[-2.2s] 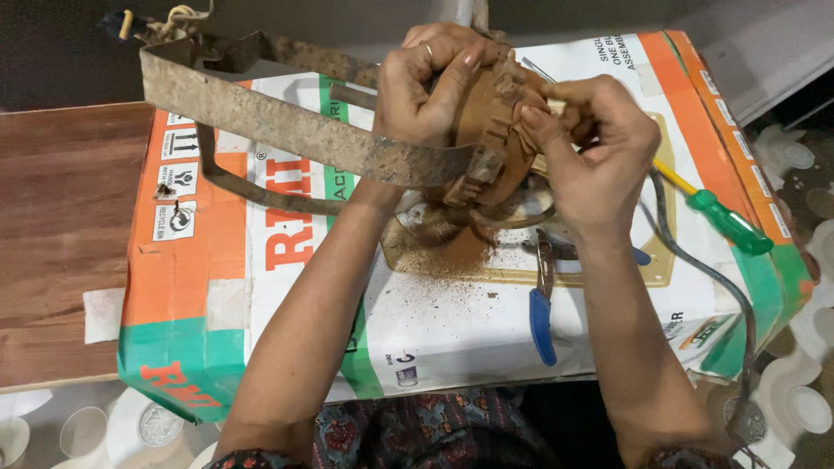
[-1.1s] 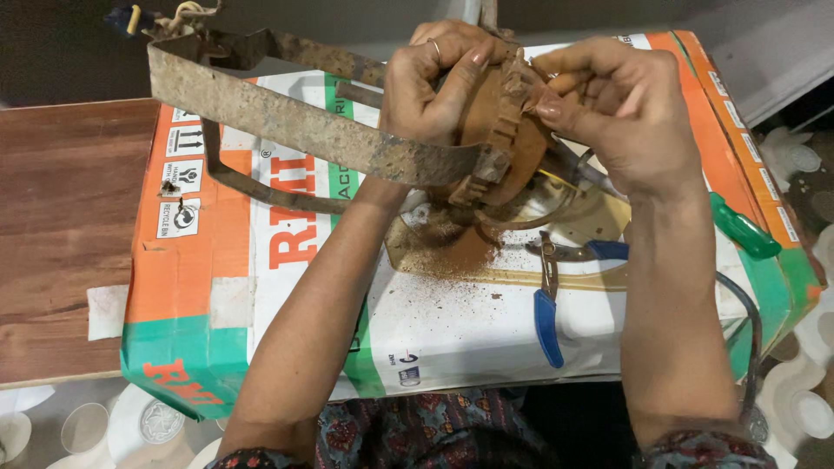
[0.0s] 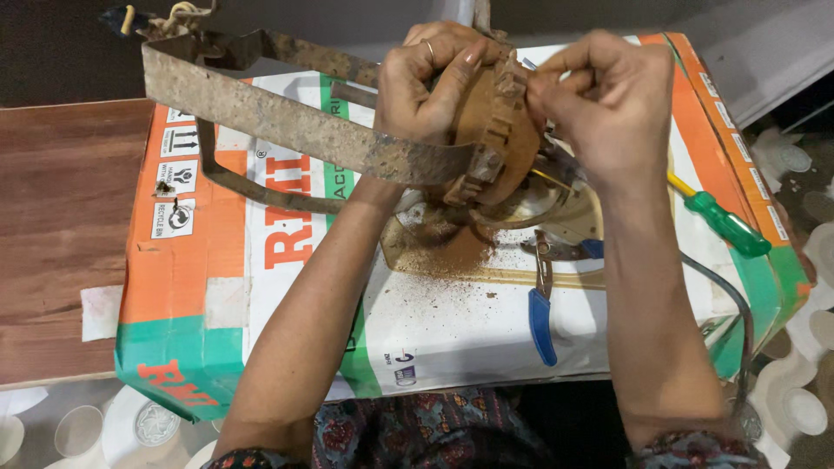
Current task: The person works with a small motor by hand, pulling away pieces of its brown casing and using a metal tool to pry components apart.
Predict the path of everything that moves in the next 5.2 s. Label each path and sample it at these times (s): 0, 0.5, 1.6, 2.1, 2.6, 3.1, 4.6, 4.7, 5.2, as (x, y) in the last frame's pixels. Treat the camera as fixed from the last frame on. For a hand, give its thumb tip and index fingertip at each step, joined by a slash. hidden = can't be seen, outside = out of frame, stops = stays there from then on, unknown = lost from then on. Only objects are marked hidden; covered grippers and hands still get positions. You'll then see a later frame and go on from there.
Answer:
small brown sandpaper piece: (536, 89) (525, 126) (520, 126) (514, 149) (501, 171) (522, 150) (537, 106) stops
right hand: (546, 87)/(540, 77) (533, 96)/(540, 112) (529, 101)/(534, 119) (522, 138)/(525, 163) (511, 158)/(521, 182) (538, 136)/(544, 160) (547, 115)/(546, 116) (547, 110)/(546, 108) (549, 113)/(548, 114)

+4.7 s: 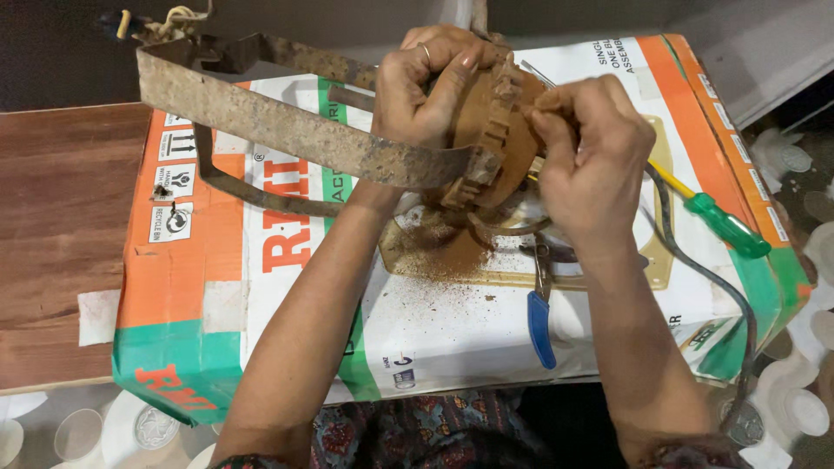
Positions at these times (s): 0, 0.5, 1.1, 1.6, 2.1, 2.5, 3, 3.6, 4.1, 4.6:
small brown sandpaper piece: (540, 106) (537, 104) (531, 82) (530, 84) (536, 86) (537, 89) (537, 106) (534, 133) (531, 112) (535, 97)
right hand: (548, 111)/(548, 108) (551, 114)/(550, 115) (554, 86)/(550, 87) (552, 88)/(547, 87) (551, 83)/(551, 92) (563, 96)/(560, 97) (556, 112)/(551, 116) (550, 135)/(542, 131) (556, 120)/(545, 118) (551, 99)/(552, 100)

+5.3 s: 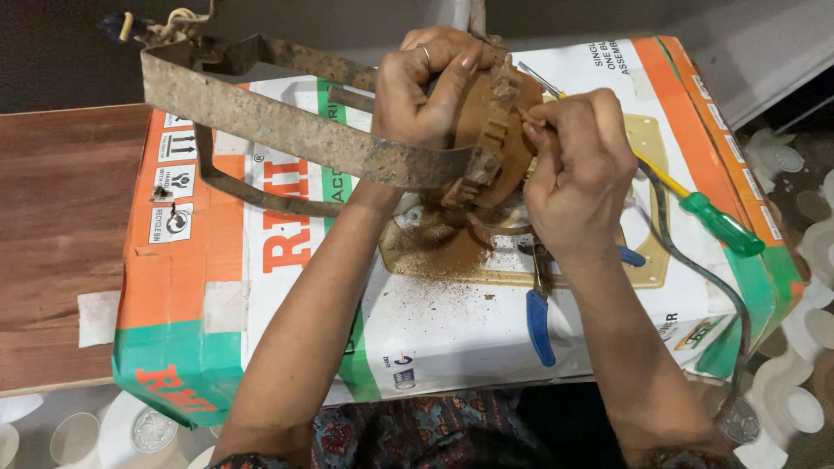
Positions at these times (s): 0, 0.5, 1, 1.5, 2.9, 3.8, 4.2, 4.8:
rusty motor with metal bracket frame: (478, 124) (481, 125) (476, 123) (475, 123) (474, 120) (493, 139) stops
small brown sandpaper piece: (526, 117) (526, 106) (511, 152) (507, 163) (534, 146) (521, 107) (538, 63) (518, 68)
left hand: (470, 54)/(484, 57) (471, 56)/(484, 57) (470, 49)/(484, 52) (470, 56)/(481, 60) (468, 50)/(482, 50) (515, 120)/(525, 85) (502, 119)/(511, 91) (482, 114)/(484, 98)
right hand: (554, 138)/(544, 123) (548, 118)/(545, 113) (540, 164)/(527, 147) (525, 164)/(518, 155) (535, 136)/(536, 138) (537, 101)/(534, 101) (542, 51)/(541, 42) (525, 73)/(506, 55)

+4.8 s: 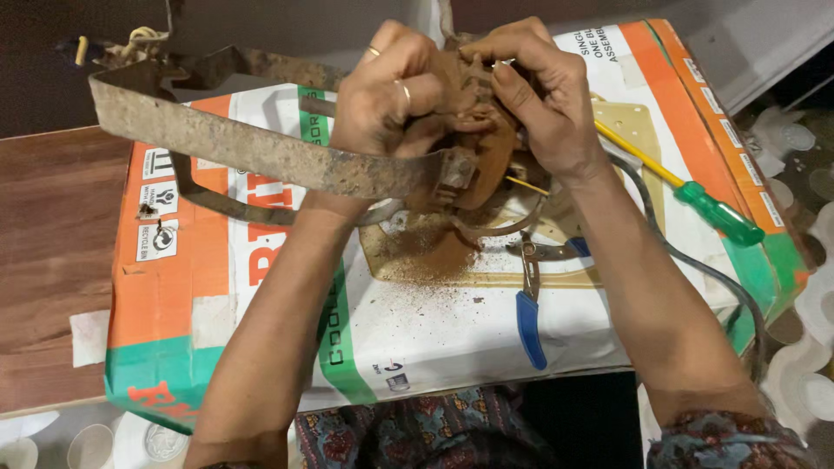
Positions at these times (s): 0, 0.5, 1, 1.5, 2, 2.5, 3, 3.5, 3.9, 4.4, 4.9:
rusty motor with metal bracket frame: (467, 135) (467, 136) (466, 136) (448, 113) stops
small brown sandpaper piece: (486, 68) (482, 71) (483, 73) (475, 92) (471, 80) hidden hidden hidden (460, 78) stops
left hand: (452, 117)/(451, 101) (454, 124)/(433, 117) (446, 129)/(439, 114) (492, 132)/(450, 39) (494, 133)/(461, 39) (476, 125)/(464, 52) (483, 123)/(467, 53) (488, 126)/(465, 44) (485, 125)/(459, 52) (483, 124)/(459, 54) (485, 129)/(466, 62)
right hand: (492, 73)/(474, 55) (490, 77)/(476, 57) (487, 78)/(472, 54) (486, 93)/(488, 80) (475, 52)/(492, 61) (452, 67)/(476, 73) (459, 63)/(467, 70) (481, 54)/(482, 68) (468, 54)/(480, 67) (471, 58)/(476, 68) (476, 59)/(478, 65)

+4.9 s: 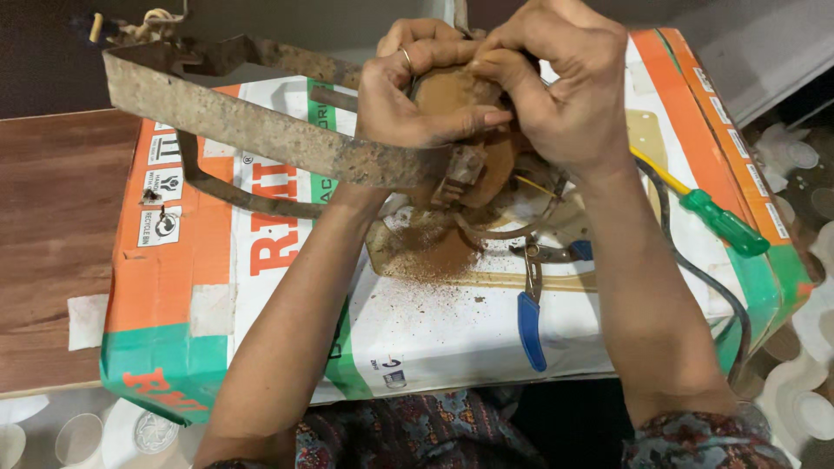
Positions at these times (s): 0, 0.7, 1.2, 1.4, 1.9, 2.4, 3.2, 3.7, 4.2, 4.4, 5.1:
small brown sandpaper piece: (474, 68) (482, 74) (499, 69) (486, 75) (481, 72) (473, 70) (468, 71) (490, 63) (478, 47) (495, 53) (475, 42)
left hand: (499, 124)/(481, 56) (497, 124)/(479, 50) (500, 123)/(482, 43) (500, 126)/(479, 46) (499, 127)/(477, 45) (500, 128)/(482, 44) (499, 124)/(481, 35) (498, 128)/(478, 42) (498, 123)/(474, 69) stops
right hand: (493, 52)/(494, 59) (486, 59)/(495, 58) (508, 57)/(519, 68) (487, 63)/(494, 67) (485, 51)/(495, 52) (492, 56)/(497, 59) (483, 54)/(484, 53) (498, 43)/(508, 56) (492, 29)/(496, 45) (510, 36)/(516, 47) (490, 31)/(496, 46)

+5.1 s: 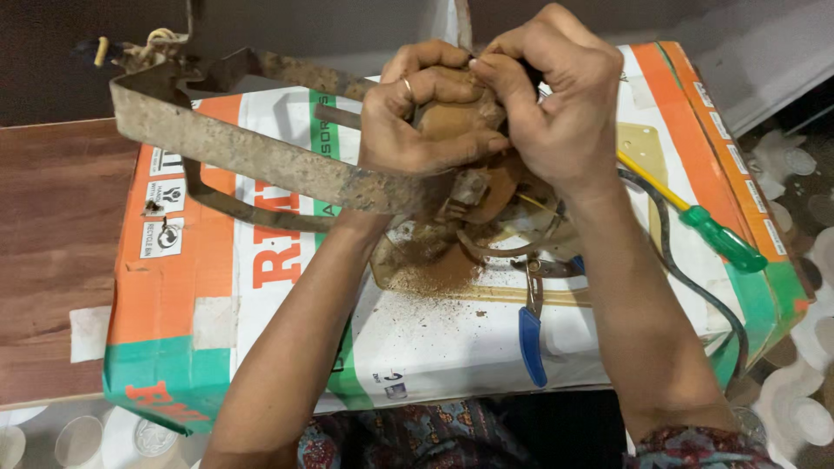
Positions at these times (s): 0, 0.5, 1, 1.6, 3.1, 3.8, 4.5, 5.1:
rusty motor with metal bracket frame: (457, 125) (457, 126) (457, 124) (462, 135) stops
small brown sandpaper piece: (474, 65) hidden hidden (509, 87) (512, 119) (516, 126) (500, 170) (512, 123)
left hand: (499, 144)/(477, 95) (497, 145)/(473, 94) (498, 143)/(480, 90) (493, 115)/(482, 83) (448, 78)/(464, 75) (453, 79)/(466, 75) (452, 77)/(463, 76) (453, 78)/(471, 73)
right hand: (489, 55)/(495, 69) (493, 51)/(496, 66) (489, 41)/(487, 51) (520, 74)/(521, 86) (530, 107)/(534, 124) (535, 97)/(540, 123) (524, 149)/(522, 167) (533, 108)/(536, 129)

